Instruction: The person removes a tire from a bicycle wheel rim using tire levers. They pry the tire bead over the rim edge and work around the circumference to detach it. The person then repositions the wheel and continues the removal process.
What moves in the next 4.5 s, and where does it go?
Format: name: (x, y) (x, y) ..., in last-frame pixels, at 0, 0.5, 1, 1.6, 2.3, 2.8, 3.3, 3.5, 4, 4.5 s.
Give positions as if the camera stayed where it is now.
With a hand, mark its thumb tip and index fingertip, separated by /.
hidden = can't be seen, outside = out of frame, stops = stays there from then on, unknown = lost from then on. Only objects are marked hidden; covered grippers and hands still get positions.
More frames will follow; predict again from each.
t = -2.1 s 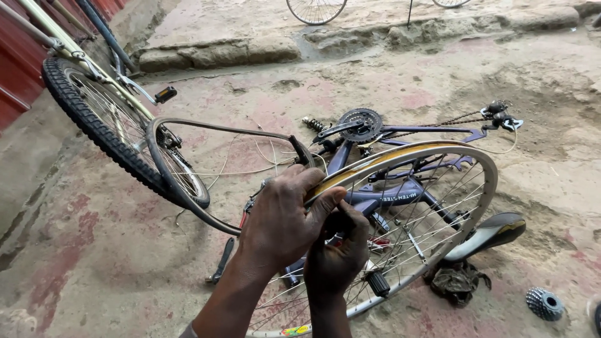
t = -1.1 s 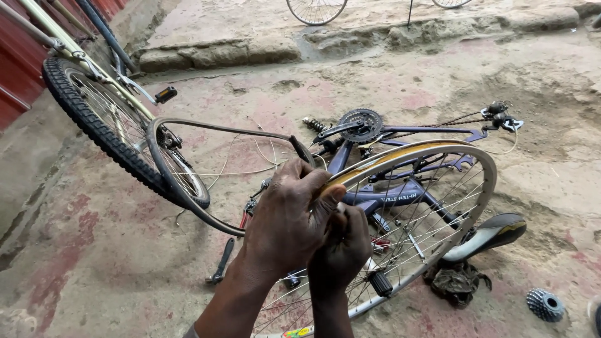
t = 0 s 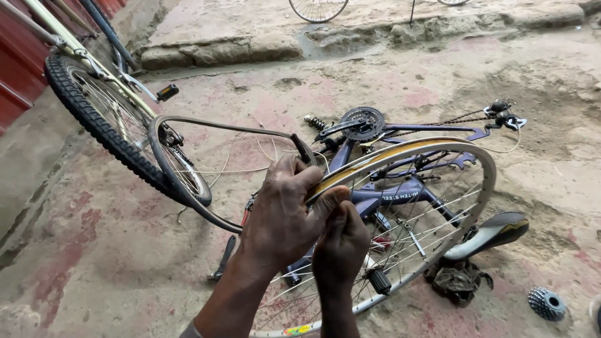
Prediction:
left hand: (352, 191)/(320, 194) (341, 188)/(320, 188) (334, 190)/(330, 179) (339, 186)/(317, 195) (331, 181)/(317, 196) (331, 185)/(327, 180) (324, 184)/(327, 178) (325, 183)/(327, 177) (324, 179)/(320, 188) (329, 180)/(318, 187)
right hand: (337, 205)/(323, 225) (313, 218)/(328, 199) (337, 191)/(320, 213) (325, 210)/(325, 205) (329, 205)/(322, 202) (335, 189)/(315, 215) (330, 194)/(312, 200) (330, 193)/(313, 203) (320, 213)/(314, 197) (326, 209)/(327, 192)

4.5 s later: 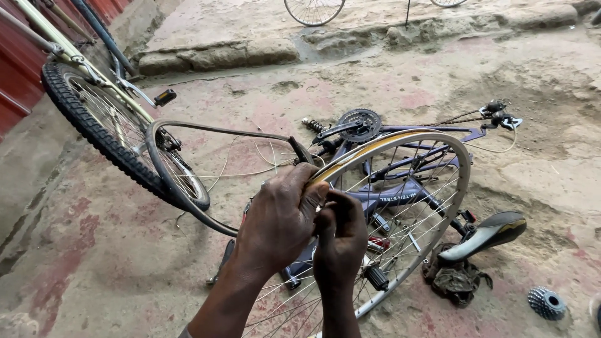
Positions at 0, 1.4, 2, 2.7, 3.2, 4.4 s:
silver spoked bicycle wheel with yellow rim tape: (368, 240) (368, 242) (368, 241) (376, 241) (372, 239) (385, 242)
small metal spoke wrench: hidden hidden hidden (331, 211) (322, 198) (336, 199)
left hand: (323, 182)/(313, 189) (328, 185)/(327, 177) (332, 186)/(328, 191) (324, 178)/(319, 206) (312, 176)/(319, 191) (328, 194)/(340, 184)
right hand: (321, 211)/(323, 195) (335, 195)/(316, 220) (314, 213)/(320, 199) (342, 201)/(344, 194) (309, 208)/(329, 184) (324, 208)/(344, 191)

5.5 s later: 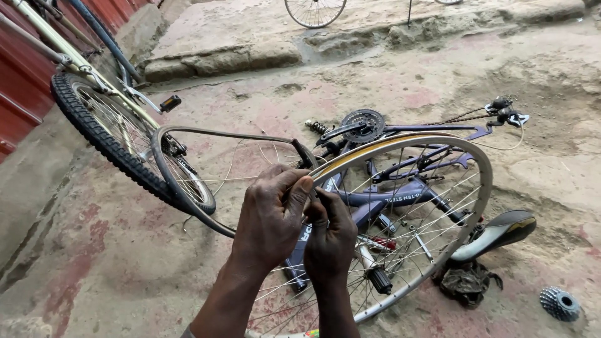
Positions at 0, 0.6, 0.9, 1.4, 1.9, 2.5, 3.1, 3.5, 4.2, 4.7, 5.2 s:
silver spoked bicycle wheel with yellow rim tape: (370, 239) (371, 240) (370, 240) (374, 242) (374, 245) (365, 239) (379, 248) (367, 239) (384, 246) (380, 245) (376, 243)
left hand: (310, 181)/(312, 178) (314, 183)/(308, 191) (315, 182)/(307, 195) (324, 206)/(328, 186) (328, 210)/(324, 195) (344, 198)/(317, 185) (338, 222)/(328, 210) (316, 204)/(313, 192) (332, 227)/(343, 196) (331, 206)/(319, 201) (337, 215)/(330, 202)
right hand: (313, 202)/(311, 190) (301, 206)/(326, 185) (304, 200)/(316, 186) (331, 192)/(313, 210) (338, 202)/(307, 200) (336, 207)/(314, 210) (325, 212)/(311, 213) (310, 222)/(312, 209) (341, 205)/(323, 209) (321, 223)/(328, 210) (343, 209)/(317, 215)

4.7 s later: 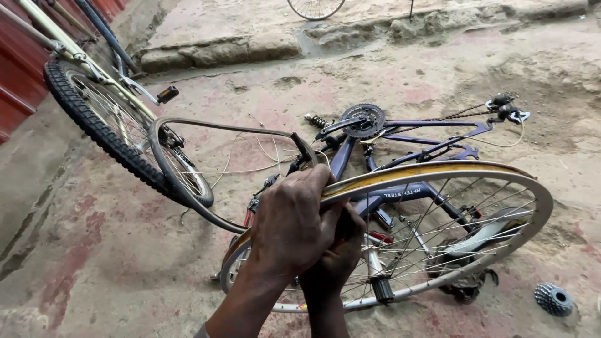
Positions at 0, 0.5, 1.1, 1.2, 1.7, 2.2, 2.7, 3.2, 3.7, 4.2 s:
left hand: (338, 199)/(325, 194) (344, 208)/(336, 196) (350, 196)/(324, 195) (341, 195)/(323, 194) (367, 200)/(323, 199) (349, 210)/(334, 198) (351, 198)/(323, 196) (345, 192)/(317, 192) (331, 190)/(318, 191) (348, 183)/(336, 177)
right hand: (325, 216)/(333, 204) (348, 203)/(321, 208) (349, 211)/(322, 203) (321, 216)/(330, 204) (340, 212)/(324, 206) (346, 204)/(319, 212) (367, 230)/(348, 225) (390, 289)/(389, 316) (317, 220)/(336, 206) (338, 206)/(328, 194)

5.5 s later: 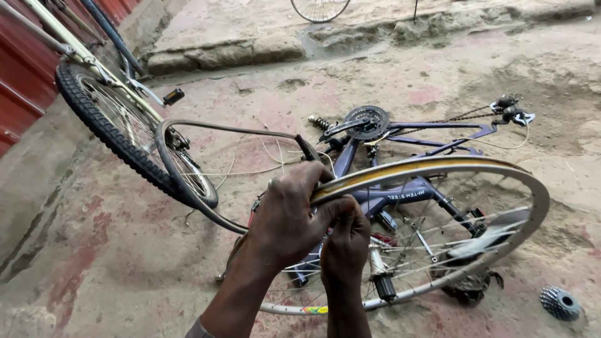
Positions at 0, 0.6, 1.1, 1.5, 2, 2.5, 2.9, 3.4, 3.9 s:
left hand: (352, 202)/(328, 192) (351, 198)/(319, 192) (347, 216)/(345, 195) (342, 198)/(326, 186) (340, 201)/(333, 194) (363, 196)/(329, 200) (341, 213)/(345, 180) (329, 195)/(320, 196) (344, 192)/(321, 193)
right hand: (349, 204)/(324, 208) (350, 206)/(327, 202) (343, 198)/(325, 213) (324, 209)/(334, 193) (338, 202)/(336, 199) (345, 207)/(329, 211) (340, 196)/(322, 213) (304, 216)/(328, 199) (320, 212)/(323, 210)

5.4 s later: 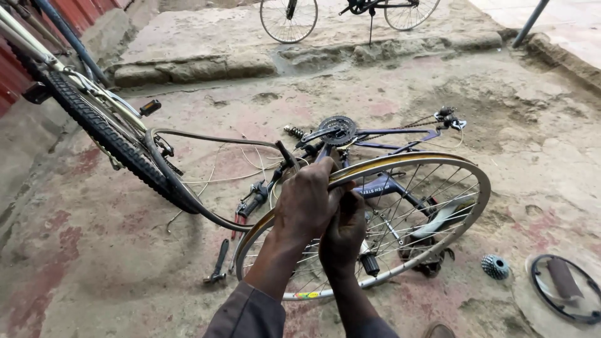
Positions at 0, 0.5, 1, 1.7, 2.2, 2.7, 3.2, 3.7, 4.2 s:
silver spoked bicycle wheel with yellow rim tape: (364, 228) (367, 221) (371, 213) (372, 212) (373, 211) (379, 212) (374, 212) (373, 211) (367, 210)
left hand: (346, 189)/(334, 180) (344, 162)/(330, 177) (341, 170)/(336, 173) (341, 169)/(344, 164) (345, 165)/(337, 166) (343, 174)/(342, 164) (341, 172)/(337, 163) stops
right hand: (333, 203)/(338, 192) (340, 191)/(326, 191) (338, 188)/(320, 195) (343, 185)/(328, 185) (333, 188)/(328, 182) (346, 187)/(321, 184) (337, 182)/(339, 174) (329, 188)/(332, 176) (399, 197)/(391, 195)

